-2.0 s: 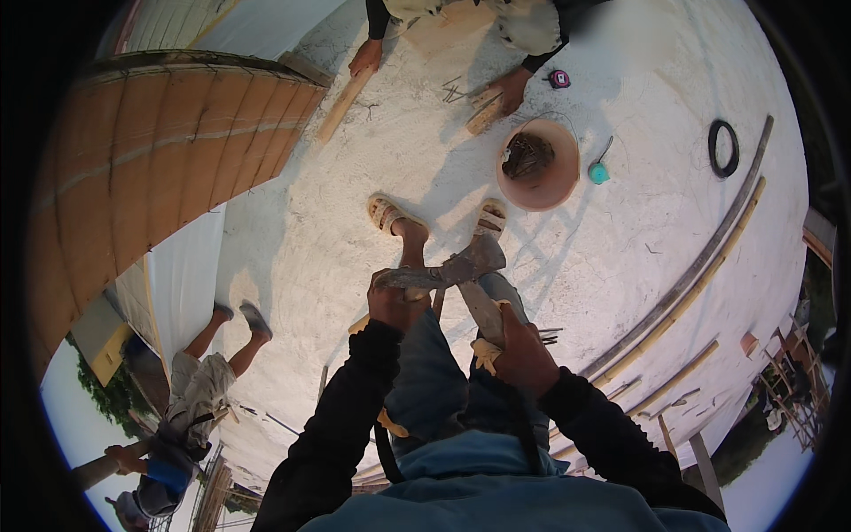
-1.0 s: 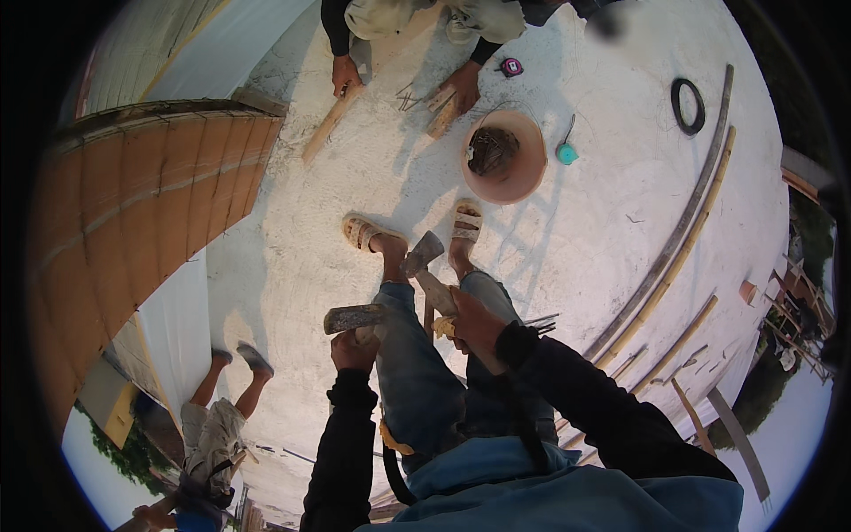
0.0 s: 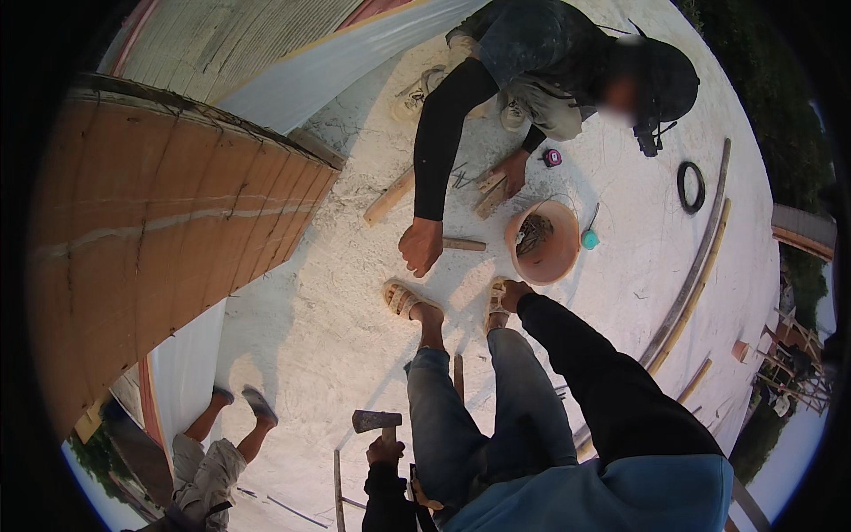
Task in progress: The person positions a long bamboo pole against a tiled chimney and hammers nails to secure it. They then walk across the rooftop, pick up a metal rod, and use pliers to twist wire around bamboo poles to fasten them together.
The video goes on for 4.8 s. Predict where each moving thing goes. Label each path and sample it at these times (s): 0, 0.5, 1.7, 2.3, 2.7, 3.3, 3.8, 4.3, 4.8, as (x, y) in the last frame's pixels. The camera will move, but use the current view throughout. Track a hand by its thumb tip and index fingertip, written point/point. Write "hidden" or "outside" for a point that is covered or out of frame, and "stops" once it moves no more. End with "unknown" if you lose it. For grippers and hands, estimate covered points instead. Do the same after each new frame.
hatchet with wooden handle: (387, 434) (435, 437) (574, 452) (589, 446) (620, 422) (675, 466) (742, 401) (733, 378) (761, 369)
left hand: (400, 446)/(392, 448) (453, 435)/(448, 438) (590, 443)/(581, 441) (602, 438)/(597, 439) (628, 415)/(619, 419) (679, 457)/(672, 457) (745, 418)/(745, 418) (731, 386)/(718, 371) (771, 379)/(765, 357)
right hand: (500, 302)/(507, 288) (556, 304)/(558, 291) (625, 329)/(622, 321) (653, 312)/(648, 305) (687, 291)/(684, 288) (712, 303)/(704, 300) (753, 371)/(741, 370) (751, 376)/(742, 366) (764, 366)/(758, 368)

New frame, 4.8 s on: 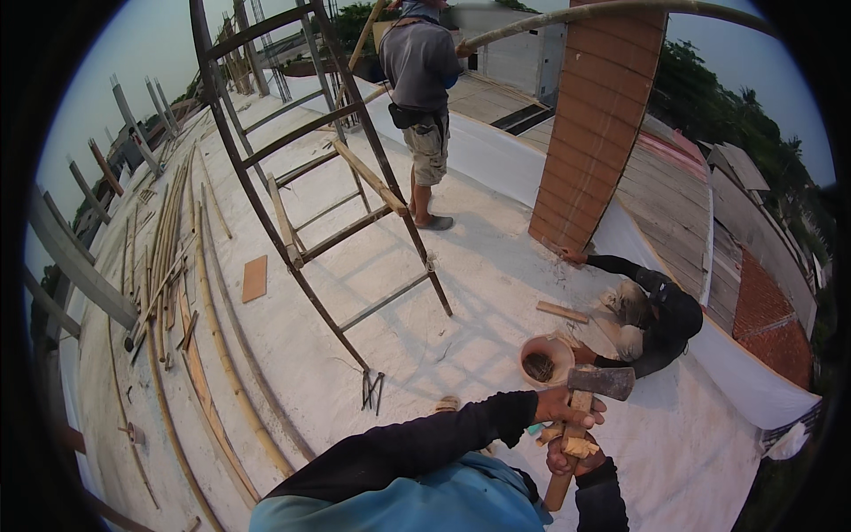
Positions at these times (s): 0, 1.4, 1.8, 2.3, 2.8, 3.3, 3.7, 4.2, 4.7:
hatchet with wooden handle: (577, 419) (504, 433) (448, 409) (400, 406) (398, 393) (412, 401) (411, 398) (411, 398) hidden
left hand: (583, 422)/(592, 413) (343, 465)/(343, 466) (312, 492)/(313, 493) (328, 517)/(331, 520) (277, 494)/(282, 500) (297, 516)/(302, 522) (294, 510)/(299, 518) (300, 507)/(305, 513) (297, 502)/(302, 508)
right hand: (579, 429)/(559, 449) (503, 446)/(504, 451) (445, 416)/(455, 419) (395, 416)/(408, 415) (395, 403)/(409, 399) (397, 408)/(404, 401) (386, 396)/(397, 393) (398, 396)/(403, 391) (389, 382)/(388, 383)

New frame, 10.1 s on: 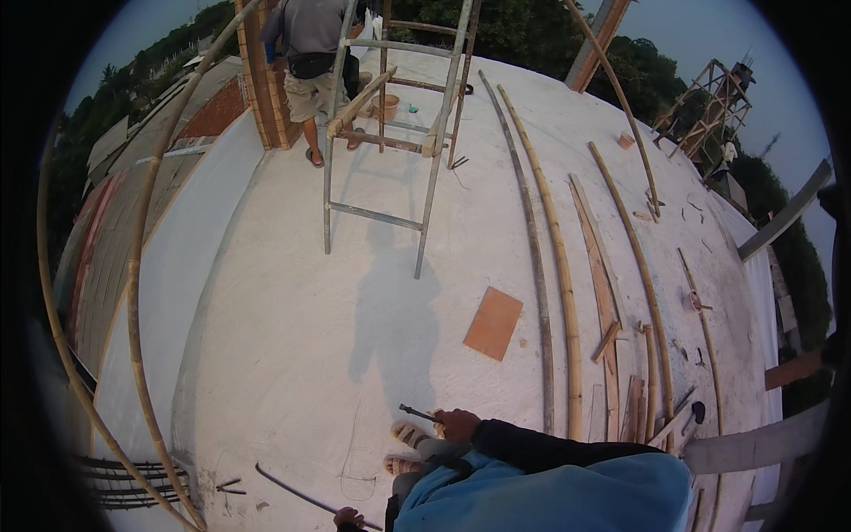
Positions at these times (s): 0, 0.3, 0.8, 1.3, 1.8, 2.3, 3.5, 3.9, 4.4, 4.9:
steel pincers: (423, 416) (404, 441) (422, 477) (460, 479) (437, 484) (260, 492) (173, 509) (191, 528) outside outside
thin tie wire: (354, 465) (354, 465) (354, 465) (354, 465) (335, 477) outside (233, 514) (305, 524) (253, 527) outside
left hand: (347, 498)/(350, 496) (379, 519)/(381, 517) outside (366, 505)/(361, 508) (342, 505)/(342, 502) outside outside outside/(264, 531) outside outside
right hand: (442, 430)/(437, 417) (424, 445)/(420, 441) (440, 480)/(437, 477) (467, 493)/(461, 483) (447, 493)/(444, 490) (283, 500)/(266, 493) (178, 528)/(174, 521) outside outside outside

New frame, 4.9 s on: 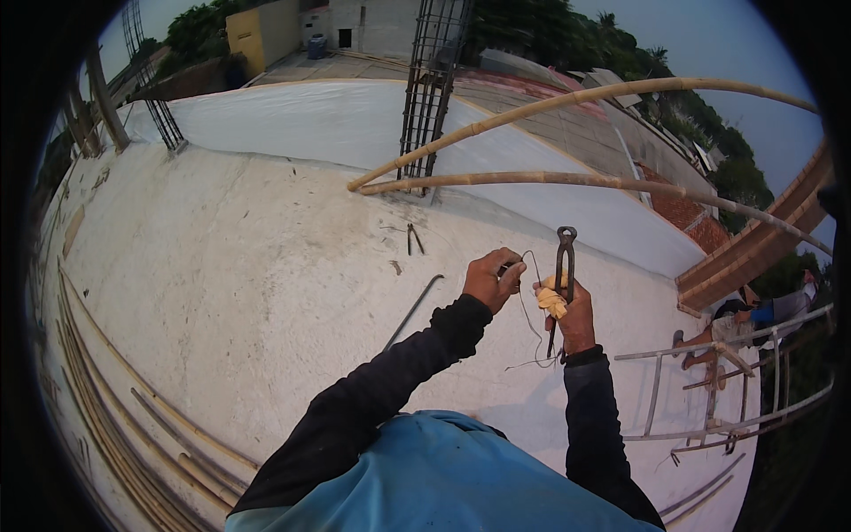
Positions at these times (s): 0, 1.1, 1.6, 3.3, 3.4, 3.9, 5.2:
steel pincers: (562, 277) (409, 189) (386, 140) (400, 200) (405, 215) stops
thin tie wire: (529, 306) (423, 257) (397, 192) (392, 219) (395, 232) (409, 252) (411, 206)
left hand: (524, 267)/(520, 267) (391, 173)/(404, 184) (367, 149)/(373, 158) (384, 204)/(383, 208) (381, 220)/(381, 225) (386, 209)/(387, 213) (393, 181)/(394, 180)
right hand: (540, 288)/(545, 285) (418, 218)/(422, 212) (385, 169)/(389, 170) (393, 216)/(398, 219) (399, 230)/(404, 233) (379, 227)/(389, 223) (410, 211)/(412, 205)

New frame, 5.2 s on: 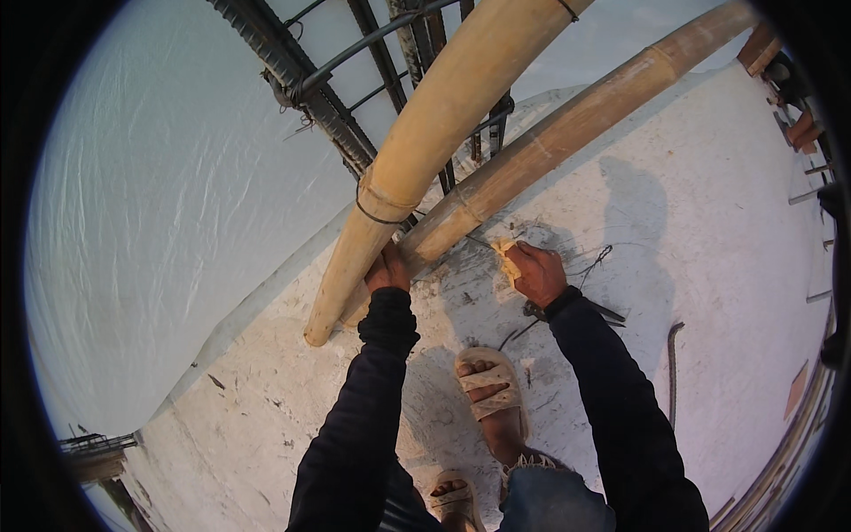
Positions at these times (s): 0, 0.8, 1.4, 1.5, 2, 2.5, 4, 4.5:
thin tie wire: (489, 245) (471, 248) (401, 268) (404, 265) (388, 265) (394, 259) (434, 276) (451, 271)
left hand: (390, 237)/(384, 228) (394, 226)/(384, 213) (411, 280)/(402, 273) (413, 284)/(410, 277) (391, 296)/(401, 291) (396, 273)/(404, 270) (427, 277)/(431, 278) (433, 271)/(439, 270)
right hand: (519, 268)/(509, 251) (485, 262)/(476, 249) (464, 259)/(454, 250) (462, 261)/(455, 251) (473, 260)/(468, 252) (459, 251)/(453, 248) (464, 274)/(457, 258) (442, 281)/(446, 272)

